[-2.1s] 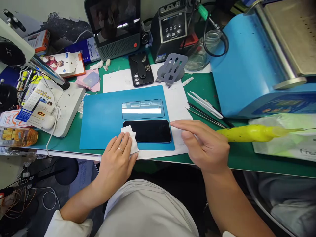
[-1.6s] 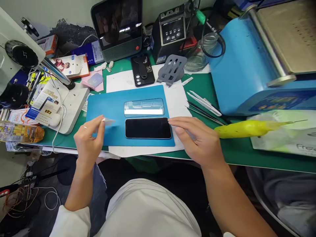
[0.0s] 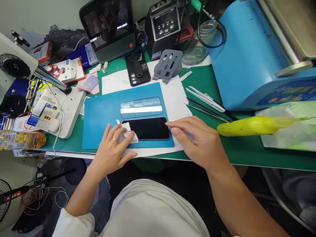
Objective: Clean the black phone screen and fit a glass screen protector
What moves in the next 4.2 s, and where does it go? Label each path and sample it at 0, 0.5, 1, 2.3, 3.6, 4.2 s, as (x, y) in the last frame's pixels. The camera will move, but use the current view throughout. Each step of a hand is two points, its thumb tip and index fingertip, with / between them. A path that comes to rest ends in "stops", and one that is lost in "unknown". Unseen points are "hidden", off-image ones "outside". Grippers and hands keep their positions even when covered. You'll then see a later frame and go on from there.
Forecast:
white cleaning wipe: (127, 132) (131, 132) (140, 127) (163, 128) (160, 127) (150, 125)
left hand: (135, 152)/(135, 134) (135, 154)/(134, 129) (148, 146)/(147, 124) (177, 156)/(161, 124) (171, 147)/(159, 121) (162, 147)/(150, 121)
right hand: (171, 130)/(163, 127) (172, 130)/(164, 126) (171, 130)/(163, 125) (179, 124)/(170, 118) (183, 120)/(172, 114) (179, 121)/(169, 115)

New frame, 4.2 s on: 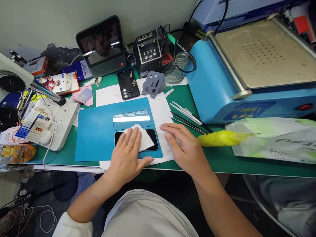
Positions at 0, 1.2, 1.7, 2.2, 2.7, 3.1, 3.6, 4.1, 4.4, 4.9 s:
white cleaning wipe: (142, 138) (140, 142) (146, 134) (128, 132) (119, 138) (147, 134) (140, 132) (117, 136) (119, 141) (147, 133)
left hand: (154, 159)/(142, 133) (143, 156)/(141, 136) (155, 159)/(155, 137) (135, 155)/(136, 135) (129, 163)/(129, 143) (159, 158)/(159, 137) (151, 156)/(150, 135) (130, 159)/(126, 138) (130, 162)/(129, 143) (156, 157)/(159, 137)

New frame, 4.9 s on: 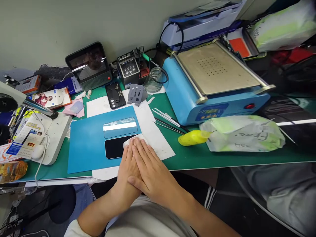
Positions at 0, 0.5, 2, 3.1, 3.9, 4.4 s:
white cleaning wipe: (136, 140) (121, 140) (126, 142) (112, 150) (131, 136) (106, 145)
left hand: (147, 162)/(147, 143) (135, 162)/(132, 143) (143, 168)/(140, 146) (130, 174)/(125, 153) (143, 159)/(142, 140) (121, 165)/(118, 148)
right hand: (126, 178)/(132, 144) (109, 175)/(113, 145) (120, 180)/(121, 151) (108, 194)/(104, 159) (121, 168)/(122, 141) (97, 180)/(100, 151)

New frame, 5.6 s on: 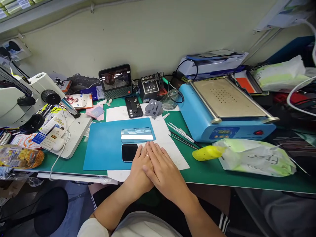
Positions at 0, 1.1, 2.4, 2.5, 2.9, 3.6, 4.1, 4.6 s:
white cleaning wipe: (151, 144) (138, 153) (123, 152) (125, 154) (148, 154) (134, 144) (129, 153) (148, 151)
left hand: (164, 168)/(163, 149) (150, 176)/(152, 158) (133, 175)/(134, 157) (137, 177)/(137, 158) (164, 179)/(163, 159) (145, 164)/(146, 147) (137, 174)/(138, 156) (166, 173)/(167, 154)
right hand: (143, 166)/(147, 144) (132, 184)/(136, 156) (112, 181)/(117, 155) (116, 184)/(119, 157) (146, 183)/(148, 156) (128, 161)/(129, 145) (121, 179)/(121, 157) (149, 174)/(150, 151)

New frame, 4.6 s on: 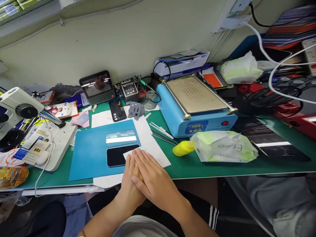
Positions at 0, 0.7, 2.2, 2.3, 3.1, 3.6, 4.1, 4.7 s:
white cleaning wipe: (131, 154) (112, 152) (120, 148) (115, 148) (126, 161) (128, 151) (109, 152) (114, 162)
left hand: (150, 173)/(149, 155) (123, 172)/(121, 154) (127, 167)/(130, 151) (124, 167)/(124, 151) unknown
right hand: (132, 177)/(132, 154) (103, 175)/(106, 155) (114, 165)/(114, 150) (108, 167)/(109, 151) (124, 187)/(120, 164) (130, 166)/(127, 149) (101, 172)/(102, 155) (111, 188)/(108, 167)

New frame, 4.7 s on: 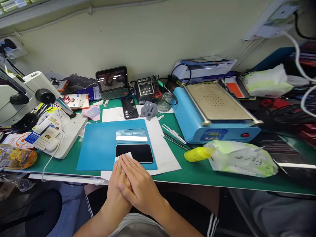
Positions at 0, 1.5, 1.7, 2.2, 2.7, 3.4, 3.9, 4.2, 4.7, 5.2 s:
white cleaning wipe: (124, 157) (119, 152) (122, 156) (146, 147) (124, 145) (138, 156) (144, 144) (125, 143) (118, 155) (142, 154)
left hand: (135, 176)/(135, 160) (128, 173)/(128, 155) (132, 178)/(132, 159) (161, 170)/(161, 151) (135, 164)/(134, 148) (153, 180)/(152, 160) (159, 165)/(157, 147) (136, 163)/(134, 145) (128, 174)/(126, 157) (154, 178)/(156, 159)
right hand: (121, 181)/(119, 160) (109, 176)/(111, 155) (113, 183)/(116, 159) (143, 171)/(146, 147) (114, 168)/(118, 147) (131, 186)/(137, 157) (136, 172)/(141, 143) (113, 173)/(118, 145) (107, 189)/(111, 157) (137, 185)/(144, 155)

